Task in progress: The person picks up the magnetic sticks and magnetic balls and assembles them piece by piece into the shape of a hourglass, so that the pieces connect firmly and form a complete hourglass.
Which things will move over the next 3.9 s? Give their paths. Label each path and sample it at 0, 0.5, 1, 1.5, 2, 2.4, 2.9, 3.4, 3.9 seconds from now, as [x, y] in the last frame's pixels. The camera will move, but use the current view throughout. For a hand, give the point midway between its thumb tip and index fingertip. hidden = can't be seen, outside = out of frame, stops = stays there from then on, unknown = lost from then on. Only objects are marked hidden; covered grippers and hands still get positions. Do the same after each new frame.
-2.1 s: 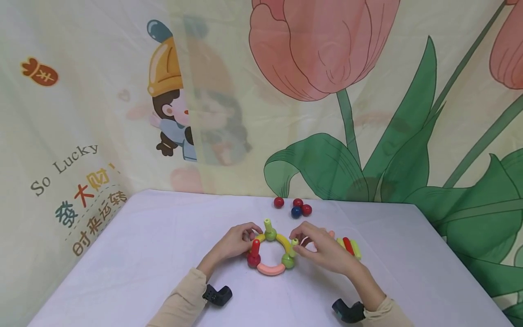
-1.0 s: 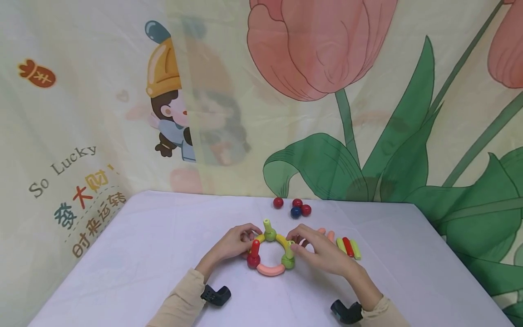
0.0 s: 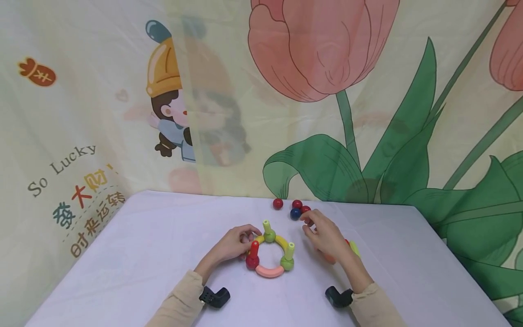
blue magnetic ball: [295, 214] [295, 214] [294, 214] [294, 214] [295, 217] [295, 223] [296, 229] [293, 236] [291, 239]
right hand: [300, 225] [297, 215] [292, 214] [293, 215] [292, 217] [292, 223] [295, 231] [293, 239] [291, 241]

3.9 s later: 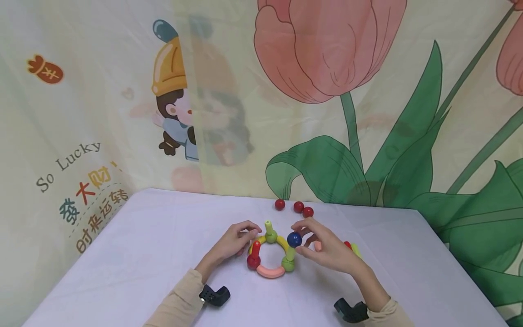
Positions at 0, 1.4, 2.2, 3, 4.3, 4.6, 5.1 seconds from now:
blue magnetic ball: [294, 240] [278, 240] stops
left hand: [257, 234] [262, 252] [261, 235] [272, 234] [268, 233] [265, 237] [266, 250]
right hand: [293, 242] [280, 251] stops

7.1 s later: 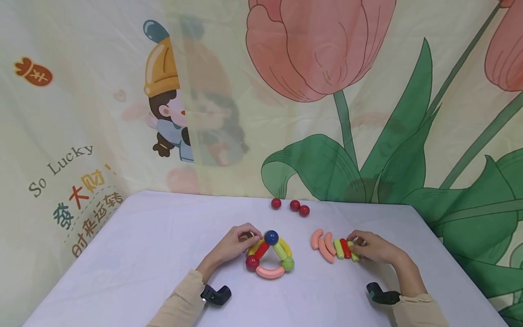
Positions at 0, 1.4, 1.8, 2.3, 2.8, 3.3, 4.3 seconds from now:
light green magnetic stick: [354, 251] [322, 229] [313, 227] [299, 226] [286, 224] [281, 225] [277, 228]
right hand: [348, 247] [321, 224] [313, 222] [301, 221] [290, 220] [283, 222] [322, 225]

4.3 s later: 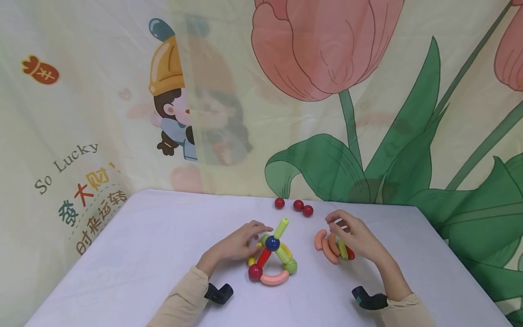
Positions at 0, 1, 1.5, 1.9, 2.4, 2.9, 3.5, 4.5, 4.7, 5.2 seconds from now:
multicolored magnetic ring base with three sticks: [272, 261] [273, 269] [273, 269] [272, 271] [276, 268] [276, 266] hidden [277, 267] stops
red magnetic stick: [350, 253] [350, 252] [349, 251] [349, 250] [348, 238] [333, 225] [319, 223] [301, 225] [295, 225] [286, 229]
left hand: [266, 243] [256, 253] [267, 246] stops
right hand: [326, 225] [341, 244] [343, 245] [343, 245] [343, 234] [332, 220] [319, 218] [301, 221] [295, 221] [288, 225]

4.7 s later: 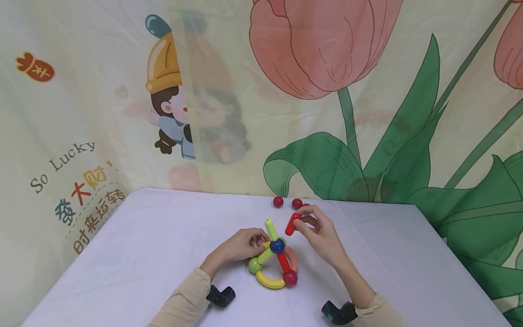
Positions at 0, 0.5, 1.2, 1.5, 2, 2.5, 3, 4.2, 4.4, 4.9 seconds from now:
left hand: [266, 247] [265, 247] [263, 238] [278, 243] [285, 245] stops
right hand: [294, 220] [286, 224] [286, 224] [287, 224] [297, 218] [306, 216] [308, 207] [305, 208] [304, 206] [298, 203]

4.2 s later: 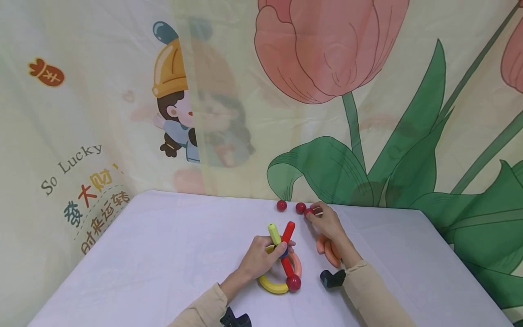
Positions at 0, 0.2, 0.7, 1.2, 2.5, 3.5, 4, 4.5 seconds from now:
red magnetic ball: [310, 213] [309, 212] [305, 208] [296, 205] [272, 212] [267, 219] stops
right hand: [309, 212] [308, 210] [302, 207] [296, 202] [273, 209] [266, 217] [269, 213] [291, 200]

